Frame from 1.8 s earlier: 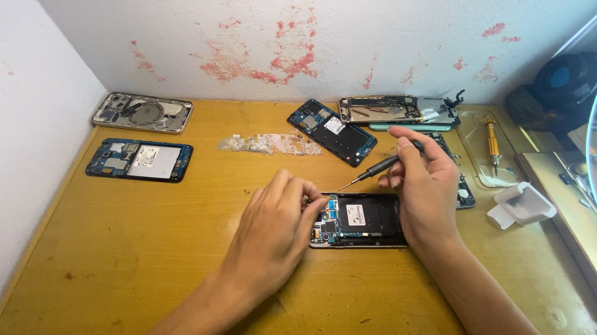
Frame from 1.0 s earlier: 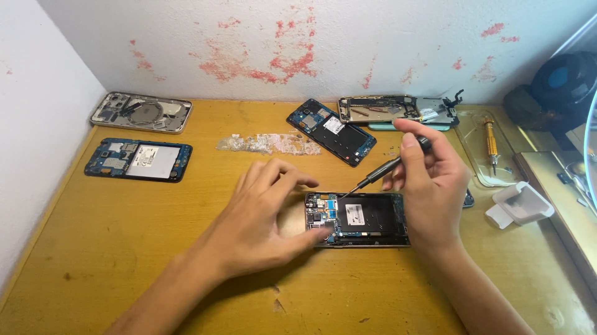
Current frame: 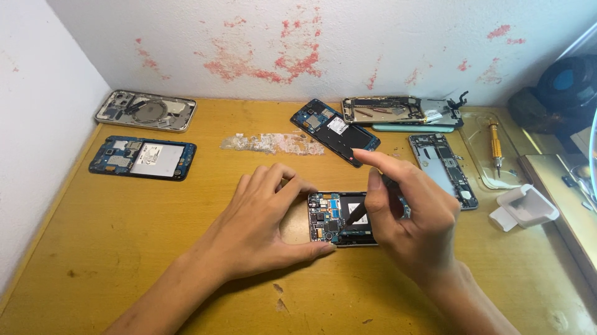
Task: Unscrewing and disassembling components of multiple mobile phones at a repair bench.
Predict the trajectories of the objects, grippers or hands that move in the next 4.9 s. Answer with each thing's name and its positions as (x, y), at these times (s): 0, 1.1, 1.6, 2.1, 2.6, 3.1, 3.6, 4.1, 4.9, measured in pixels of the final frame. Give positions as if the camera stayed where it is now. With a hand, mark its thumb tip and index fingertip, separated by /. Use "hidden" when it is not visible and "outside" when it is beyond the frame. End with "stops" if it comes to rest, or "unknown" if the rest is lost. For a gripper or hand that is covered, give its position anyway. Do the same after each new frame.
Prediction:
black precision screwdriver: (365, 207) (358, 216) (364, 214) (366, 212) (376, 206) (374, 209) (378, 206) (386, 198) (393, 193)
left hand: (326, 252)/(310, 194) (323, 253)/(314, 193) (325, 252)/(312, 194) (326, 252)/(315, 195) (326, 253)/(313, 195) (325, 254)/(314, 196) (326, 253)/(313, 195) (332, 262)/(325, 210) (343, 236)/(328, 226)
right hand: (373, 170)/(365, 152) (367, 208)/(347, 147) (371, 190)/(360, 146) (372, 188)/(364, 145) (389, 185)/(371, 139) (384, 179)/(370, 142) (391, 182)/(372, 141) (399, 159)/(387, 133) (406, 152)/(392, 127)

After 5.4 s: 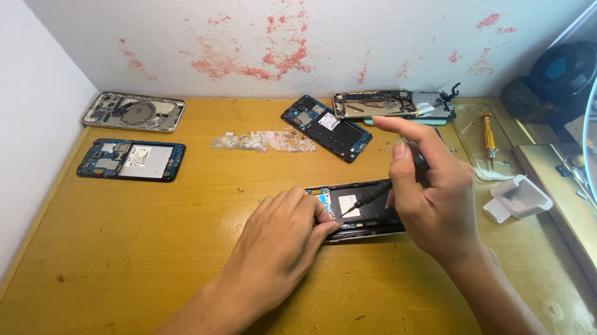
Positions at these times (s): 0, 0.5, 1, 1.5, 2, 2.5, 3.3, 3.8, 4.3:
black precision screwdriver: (382, 188) (382, 187) (372, 193) (357, 202) (357, 204) (354, 205) (339, 215) (354, 207) (385, 184)
opened black phone with exposed circuit board and silver rim: (354, 211) (354, 214) (347, 211) (344, 211) (344, 211) (344, 211) (342, 212) (345, 212) (349, 212)
left hand: (333, 229)/(320, 224) (330, 230)/(318, 225) (337, 246)/(314, 208) (322, 248)/(307, 192) (323, 247)/(308, 192) (323, 249)/(306, 192) (325, 248)/(308, 194) (322, 246)/(314, 227) (335, 227)/(337, 189)
right hand: (395, 145)/(379, 122) (396, 143)/(380, 120) (383, 153)/(369, 128) (366, 163)/(350, 141) (368, 164)/(352, 141) (368, 170)/(350, 142) (349, 193)/(342, 149) (364, 179)/(362, 137) (408, 149)/(417, 112)

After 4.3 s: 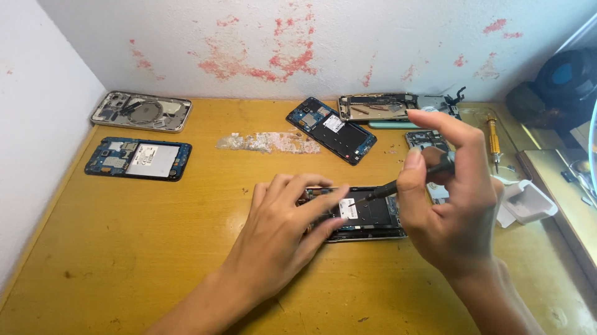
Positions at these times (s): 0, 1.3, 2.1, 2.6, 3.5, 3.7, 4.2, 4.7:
black precision screwdriver: (392, 187) (331, 218) (331, 218) (329, 223) (337, 235) (341, 244) (341, 236) (337, 240)
opened black phone with exposed circuit board and silver rim: (354, 214) (336, 214) (330, 214) (324, 220) (351, 279) (355, 272) (352, 269) (345, 274)
left hand: (340, 229)/(343, 191) (316, 255)/(314, 192) (317, 247)/(310, 194) (318, 258)/(312, 194) (315, 271)/(325, 202) (305, 221)/(316, 191) (313, 226)/(315, 199) (313, 228)/(315, 203)
right hand: (415, 152)/(424, 116) (337, 197)/(341, 164) (315, 215)/(310, 179) (342, 209)/(324, 177) (342, 207)/(339, 168) (349, 217)/(344, 176) (352, 216)/(335, 177) (354, 214)/(338, 180)

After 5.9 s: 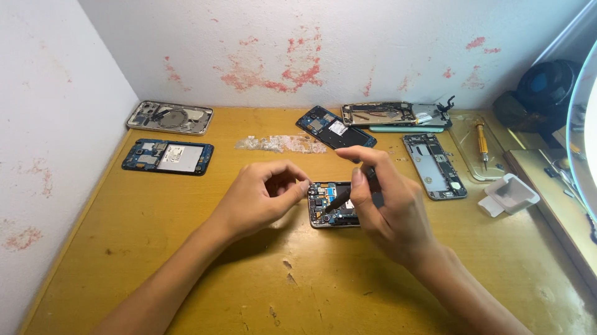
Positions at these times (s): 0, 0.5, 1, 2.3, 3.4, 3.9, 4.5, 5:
black precision screwdriver: (343, 196) (303, 219) (348, 183) (373, 164) (380, 180) (373, 186) (364, 193) (361, 197)
left hand: (305, 188)/(304, 189) (283, 183)/(282, 187) (297, 198)/(296, 204) (273, 242)/(270, 245) (310, 191)/(314, 177) stops
right hand: (357, 172)/(347, 151) (312, 204)/(301, 184) (363, 157)/(350, 144) (390, 137)/(379, 125) (391, 150)/(380, 125) (379, 152)/(363, 132) (370, 167)/(370, 115) (369, 175)/(354, 127)

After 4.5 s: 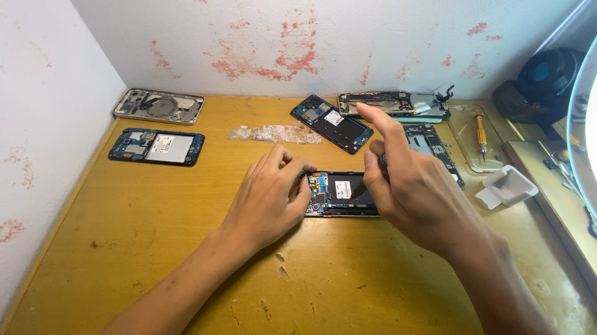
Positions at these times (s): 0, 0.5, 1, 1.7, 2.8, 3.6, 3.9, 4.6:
black precision screwdriver: (363, 187) (359, 191) (363, 187) (363, 189) (372, 179) (376, 175) (374, 176) (376, 170)
left hand: (306, 185)/(309, 171) (306, 186)/(309, 170) (305, 185)/(308, 171) (306, 187)/(308, 172) (305, 186)/(307, 171) (345, 217)/(339, 199) (343, 211)/(337, 202) (336, 201)/(330, 195)
right hand: (370, 160)/(371, 103) (368, 168)/(353, 117) (375, 158)/(359, 119) (372, 164)/(361, 124) (384, 165)/(368, 127) (378, 148)/(377, 117) (376, 150)/(375, 115) (380, 147)/(384, 112)

